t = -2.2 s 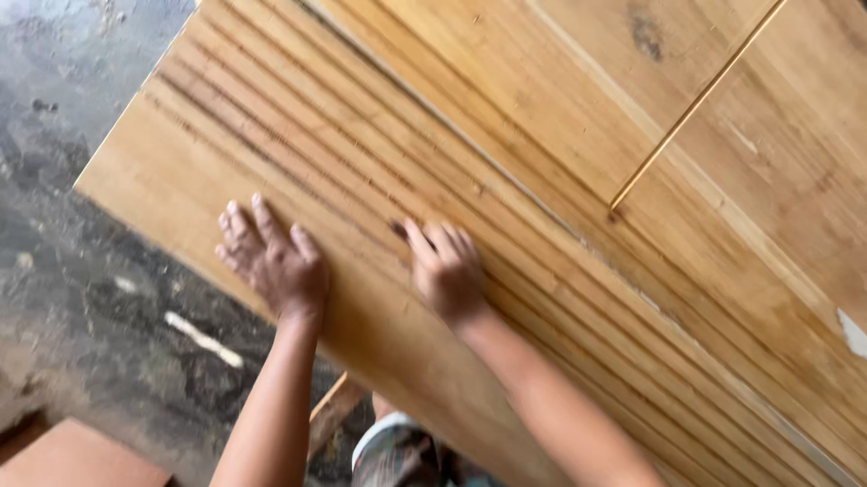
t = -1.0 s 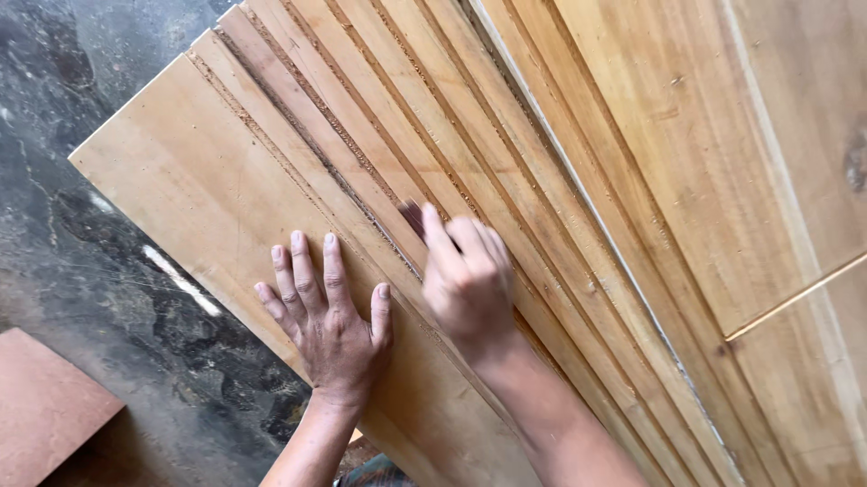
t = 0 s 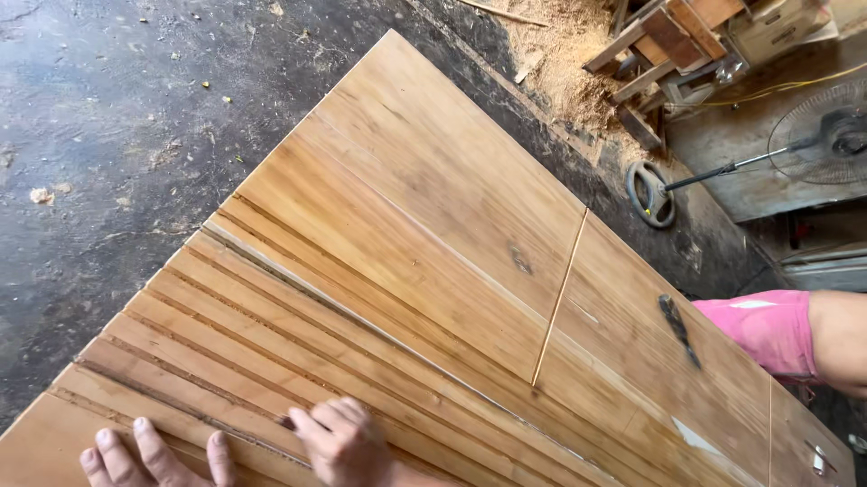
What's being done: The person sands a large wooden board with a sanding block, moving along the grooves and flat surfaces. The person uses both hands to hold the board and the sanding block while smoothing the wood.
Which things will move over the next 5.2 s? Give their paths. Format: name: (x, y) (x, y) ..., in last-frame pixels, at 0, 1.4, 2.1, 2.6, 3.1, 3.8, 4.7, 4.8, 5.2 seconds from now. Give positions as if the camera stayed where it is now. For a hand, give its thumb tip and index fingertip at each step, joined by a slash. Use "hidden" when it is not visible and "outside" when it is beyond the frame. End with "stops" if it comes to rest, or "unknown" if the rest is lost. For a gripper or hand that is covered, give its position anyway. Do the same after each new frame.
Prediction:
dark reddish-brown sanding block: (287, 422) (290, 433) (253, 413) (222, 398) (170, 380) (204, 406) (271, 432) (292, 446) (213, 402)
right hand: (301, 440)/(297, 416) (311, 440)/(294, 419) (273, 420)/(260, 401) (250, 410)/(236, 390) (200, 393)/(187, 367) (210, 410)/(197, 386) (292, 449)/(277, 417) (301, 450)/(286, 418) (248, 422)/(233, 393)

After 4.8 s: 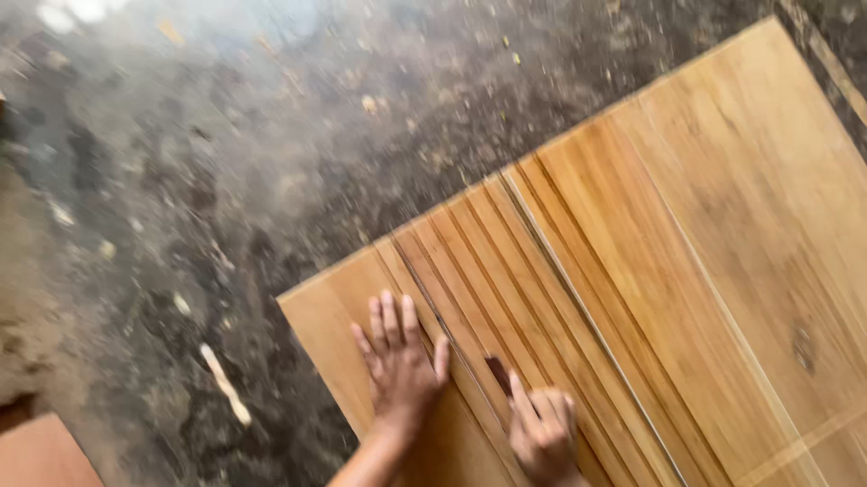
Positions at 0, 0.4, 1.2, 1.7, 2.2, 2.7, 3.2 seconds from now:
dark reddish-brown sanding block: (501, 377) (461, 308) (492, 367) (489, 365) (489, 375) (500, 366) (501, 375)
left hand: (443, 333)/(401, 293) (445, 338)/(405, 297) (447, 341)/(401, 299) (439, 340)/(397, 299) (430, 342)/(400, 292) (446, 365)/(465, 319) (482, 346)/(503, 353)
right hand: (505, 384)/(507, 353) (477, 338)/(478, 310) (490, 387)/(511, 361) (486, 383)/(513, 357) (472, 377)/(537, 388) (511, 386)/(553, 385) (542, 407)/(580, 422)

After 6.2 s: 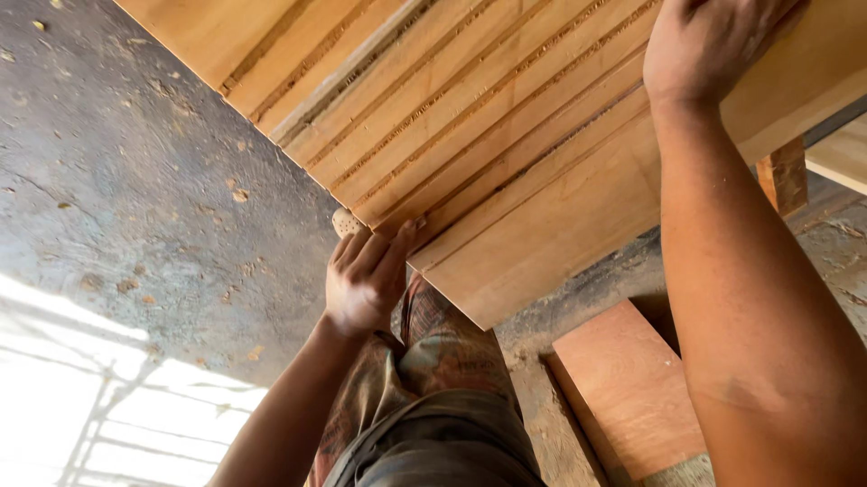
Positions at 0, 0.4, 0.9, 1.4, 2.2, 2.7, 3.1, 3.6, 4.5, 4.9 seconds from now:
dark reddish-brown sanding block: (416, 226) (469, 182) (445, 188) (502, 139) (529, 133) (517, 132) (497, 167) (498, 169) (570, 110) (563, 112)
left hand: (391, 244)/(402, 223) (432, 210)/(450, 186) (416, 223)/(430, 190) (461, 182)/(483, 143) (493, 155)/(515, 123) (475, 168)/(500, 128) (459, 199)/(480, 171) (473, 193)/(491, 166) (526, 152)/(553, 116) (525, 145)/(553, 109)

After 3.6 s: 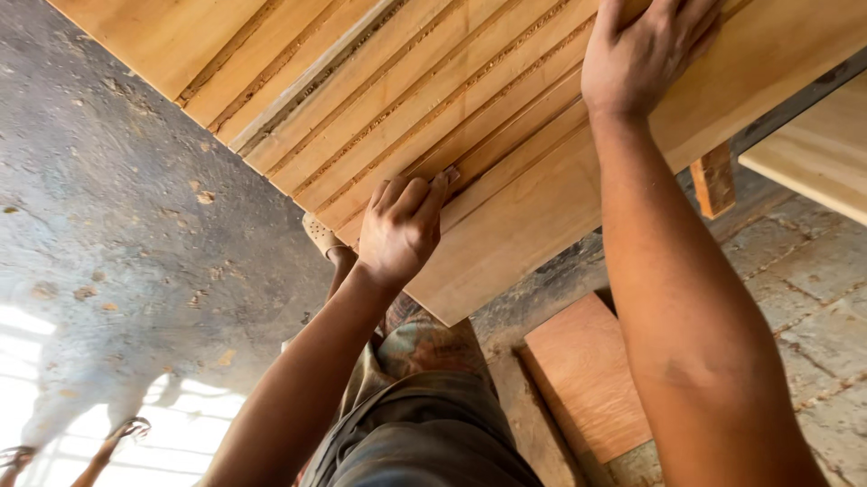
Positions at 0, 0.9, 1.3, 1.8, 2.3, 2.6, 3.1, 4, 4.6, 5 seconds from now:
dark reddish-brown sanding block: (448, 177) (510, 122) (503, 125) (484, 150) (519, 113) (481, 135) (493, 134) (491, 143) (475, 143) (470, 150)
left hand: (427, 200)/(441, 175) (473, 161)/(494, 128) (471, 155)/(493, 122) (453, 165)/(478, 139) (483, 142)/(512, 113) (458, 156)/(486, 127) (470, 157)/(494, 130) (473, 150)/(492, 132) (470, 144)/(486, 126) (448, 162)/(471, 139)

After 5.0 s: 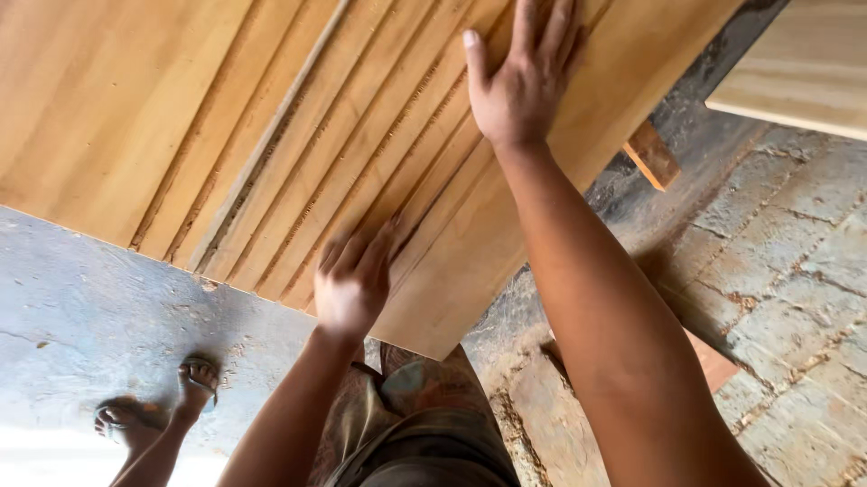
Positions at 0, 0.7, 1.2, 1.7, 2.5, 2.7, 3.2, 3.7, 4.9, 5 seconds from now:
dark reddish-brown sanding block: (396, 223) (408, 183) (424, 166) (385, 226) (393, 226) (395, 226) (401, 226) hidden hidden hidden
left hand: (380, 237)/(392, 215) (390, 206)/(398, 179) (402, 202)/(411, 164) (369, 259)/(381, 228) (399, 234)/(426, 198) (364, 281)/(383, 255) (396, 232)/(401, 211) (418, 204)/(423, 182) (403, 192)/(405, 185) (393, 197)/(397, 189)
right hand: (468, 36)/outside (468, 33)/outside (470, 40)/outside (468, 36)/outside (463, 44)/outside (465, 44)/outside (464, 43)/outside (486, 31)/outside (495, 29)/outside (496, 26)/outside

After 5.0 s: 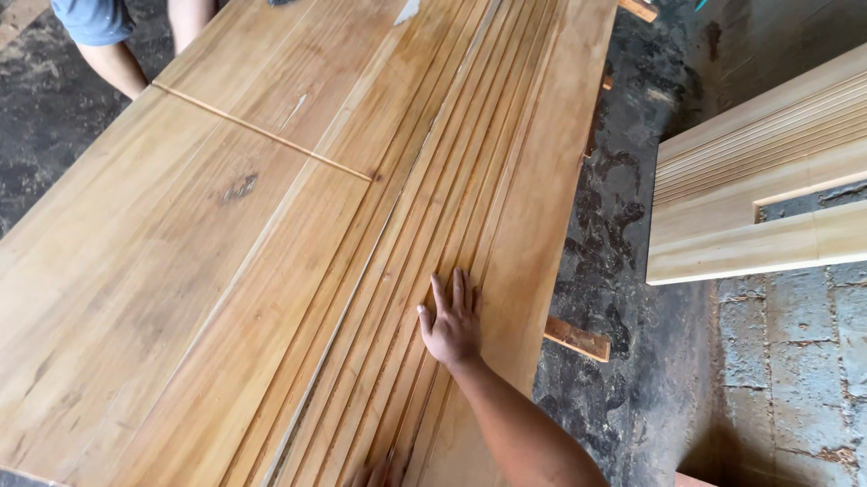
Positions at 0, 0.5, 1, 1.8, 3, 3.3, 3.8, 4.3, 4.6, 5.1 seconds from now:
dark reddish-brown sanding block: hidden (404, 405) (419, 374) (392, 426) (398, 426) (398, 434) (402, 400) (418, 368) (398, 426) (372, 486)
left hand: (390, 428)/(392, 420) (396, 419)/(398, 404) (410, 386)/(415, 370) (392, 426)/(392, 414) (395, 439)/(397, 428) (392, 454)/(394, 440) (398, 428)/(396, 406) (410, 397)/(411, 374) (392, 433)/(391, 424) outside

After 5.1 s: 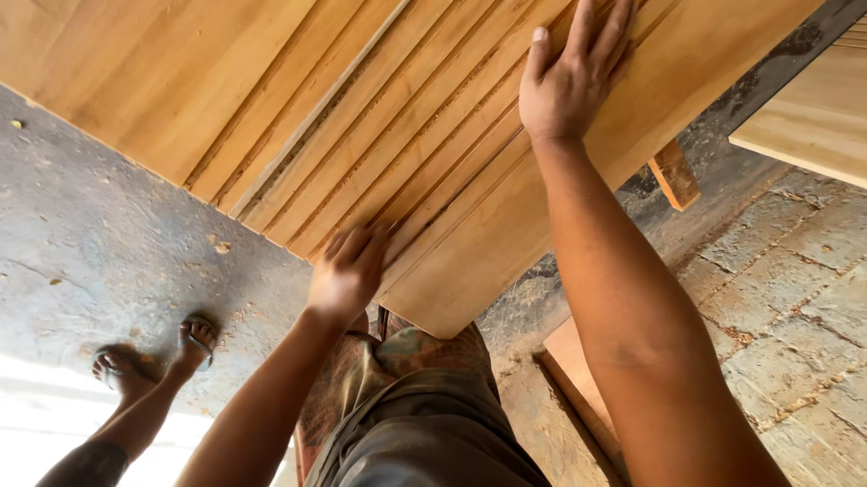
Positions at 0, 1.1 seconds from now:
dark reddish-brown sanding block: (390, 229) (400, 249)
left hand: (384, 244)/(385, 228) (390, 254)/(386, 250)
right hand: (541, 29)/outside (537, 49)/(591, 6)

